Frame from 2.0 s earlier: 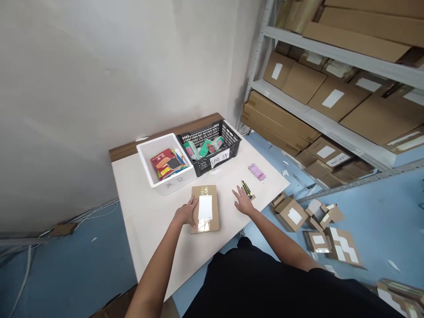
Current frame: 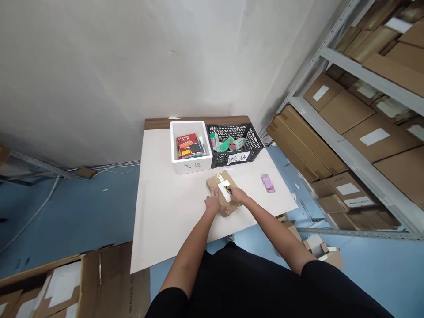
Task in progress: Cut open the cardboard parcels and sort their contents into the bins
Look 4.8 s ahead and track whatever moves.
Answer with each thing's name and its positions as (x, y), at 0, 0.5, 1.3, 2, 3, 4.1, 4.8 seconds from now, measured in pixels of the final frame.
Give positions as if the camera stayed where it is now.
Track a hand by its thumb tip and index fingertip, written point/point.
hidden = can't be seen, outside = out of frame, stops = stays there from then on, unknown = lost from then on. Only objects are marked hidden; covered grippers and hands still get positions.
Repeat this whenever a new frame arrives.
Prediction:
small cardboard parcel with white label: (223, 193) (225, 192) (218, 200) (218, 199) (217, 201) (223, 195) (215, 190)
black and yellow utility knife: (229, 190) (254, 209) (239, 181) (244, 193) (244, 198) (236, 173) (242, 191)
left hand: (229, 209)/(218, 187) (227, 199)/(218, 183) (225, 207)/(218, 196) (227, 207)/(221, 195) (227, 206)/(221, 196) (217, 217)/(213, 205) (217, 207)/(218, 192)
right hand: (230, 198)/(226, 188) (256, 215)/(252, 203) (237, 182)/(238, 178) (243, 197)/(240, 190) (245, 202)/(241, 195) (228, 179)/(238, 168) (232, 197)/(243, 186)

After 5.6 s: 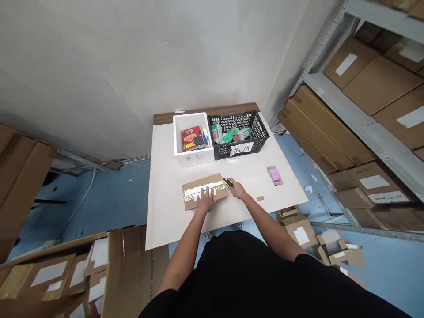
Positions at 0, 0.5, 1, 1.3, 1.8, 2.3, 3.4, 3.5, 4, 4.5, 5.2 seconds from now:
small cardboard parcel with white label: (204, 191) (205, 192) (205, 191) (205, 191) (217, 187) (220, 185) (192, 193) (192, 193) (202, 191) (200, 193) (206, 192)
black and yellow utility knife: (229, 184) (228, 186) (229, 190) (231, 192) (242, 181) (237, 185) (207, 198) (205, 198) (206, 182) (194, 180) (228, 211)
left hand: (215, 199)/(213, 189) (215, 199)/(213, 189) (216, 199)/(214, 189) (214, 198)/(212, 188) (210, 199)/(204, 197) (208, 202)/(208, 193) unknown
right hand: (230, 187)/(227, 180) (227, 193)/(225, 184) (231, 197)/(227, 189) (233, 195)/(231, 187) (233, 182)/(241, 179) (236, 179)/(233, 180) (201, 191)/(202, 193) (201, 193)/(202, 194) (203, 185)/(204, 179) (195, 187)/(194, 177) (228, 212)/(224, 206)

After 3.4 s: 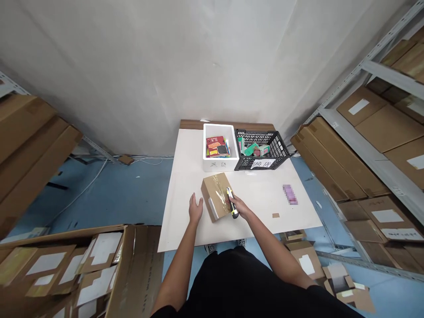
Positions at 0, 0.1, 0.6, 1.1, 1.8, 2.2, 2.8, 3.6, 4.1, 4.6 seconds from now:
small cardboard parcel with white label: (218, 196) (216, 197) (223, 197) (221, 198) (228, 198) (233, 196) (241, 195) stops
black and yellow utility knife: (232, 203) (230, 204) (230, 188) (217, 184) (250, 220) (257, 195) (271, 194) (268, 193) (269, 194) (274, 200)
right hand: (228, 196)/(226, 198) (227, 197)/(226, 199) (228, 191)/(228, 185) (219, 191)/(218, 181) (251, 221)/(246, 215) (250, 196)/(258, 190) (268, 195)/(264, 187) (265, 195)/(260, 188) (264, 196)/(260, 190) (268, 202)/(268, 195)

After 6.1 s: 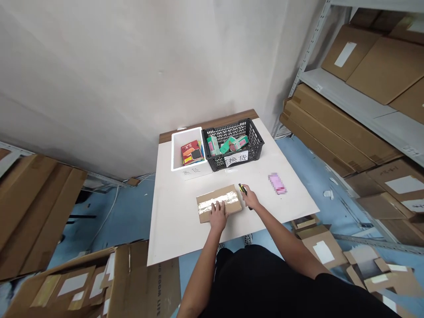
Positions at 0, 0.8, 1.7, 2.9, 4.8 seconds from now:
small cardboard parcel with white label: (219, 203) (219, 203) (217, 202) (214, 210) (196, 211)
black and yellow utility knife: (244, 193) (247, 203) (259, 202) stops
left hand: (229, 213)/(223, 202) (229, 211)/(223, 200) (208, 207)/(203, 196) (201, 215)/(203, 220) (198, 236)/(201, 236)
right hand: (242, 192)/(242, 185) (243, 205)/(242, 199) (243, 201)/(246, 193) (222, 197)/(228, 190) (203, 213)/(197, 208)

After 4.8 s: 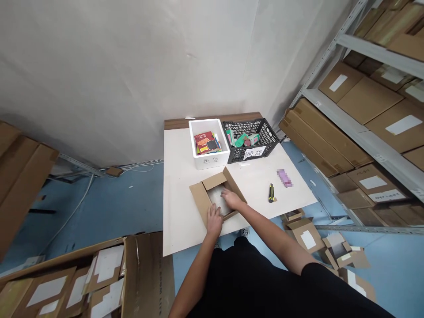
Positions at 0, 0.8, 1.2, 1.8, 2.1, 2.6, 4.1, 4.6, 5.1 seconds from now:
small cardboard parcel with white label: (218, 197) (215, 195) (216, 194) (212, 192) (211, 188) (182, 196) stops
translucent white wrapping sheet: (219, 200) (215, 200) (216, 201) (215, 199) (215, 190) hidden (233, 189) (221, 199) (223, 195)
green checkered notebook: hidden hidden hidden hidden hidden hidden hidden (222, 198) (230, 190)
left hand: (222, 220)/(224, 221) (214, 219)/(218, 218) (214, 219)/(217, 219) (211, 216)/(212, 214) (202, 214)/(204, 211) (179, 224)/(179, 222) (231, 193)/(231, 193) (218, 204)/(215, 202) (213, 207)/(215, 209)
right hand: (226, 199)/(219, 195) (214, 195)/(209, 184) (218, 205)/(211, 187) (216, 199)/(212, 192) (222, 186)/(221, 180) unknown

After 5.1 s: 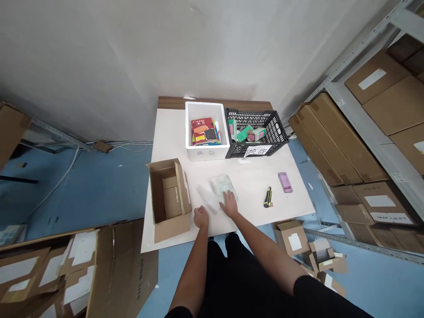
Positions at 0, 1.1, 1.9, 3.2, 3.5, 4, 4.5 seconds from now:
translucent white wrapping sheet: (215, 193) (226, 191) stops
green checkered notebook: (223, 189) (224, 191) (226, 190) (289, 148) (299, 138) (281, 143) (280, 147)
left hand: (202, 206)/(205, 207) (208, 207)/(206, 198) (225, 197)/(220, 192) (290, 165)/(283, 147) (314, 167)/(302, 144) (292, 166)/(269, 135) (271, 158)/(249, 129)
right hand: (220, 203)/(223, 192) (252, 190)/(256, 183) (234, 207)/(229, 194) (304, 168)/(301, 147) (299, 170)/(301, 145) (297, 157)/(298, 133) (307, 165)/(292, 143)

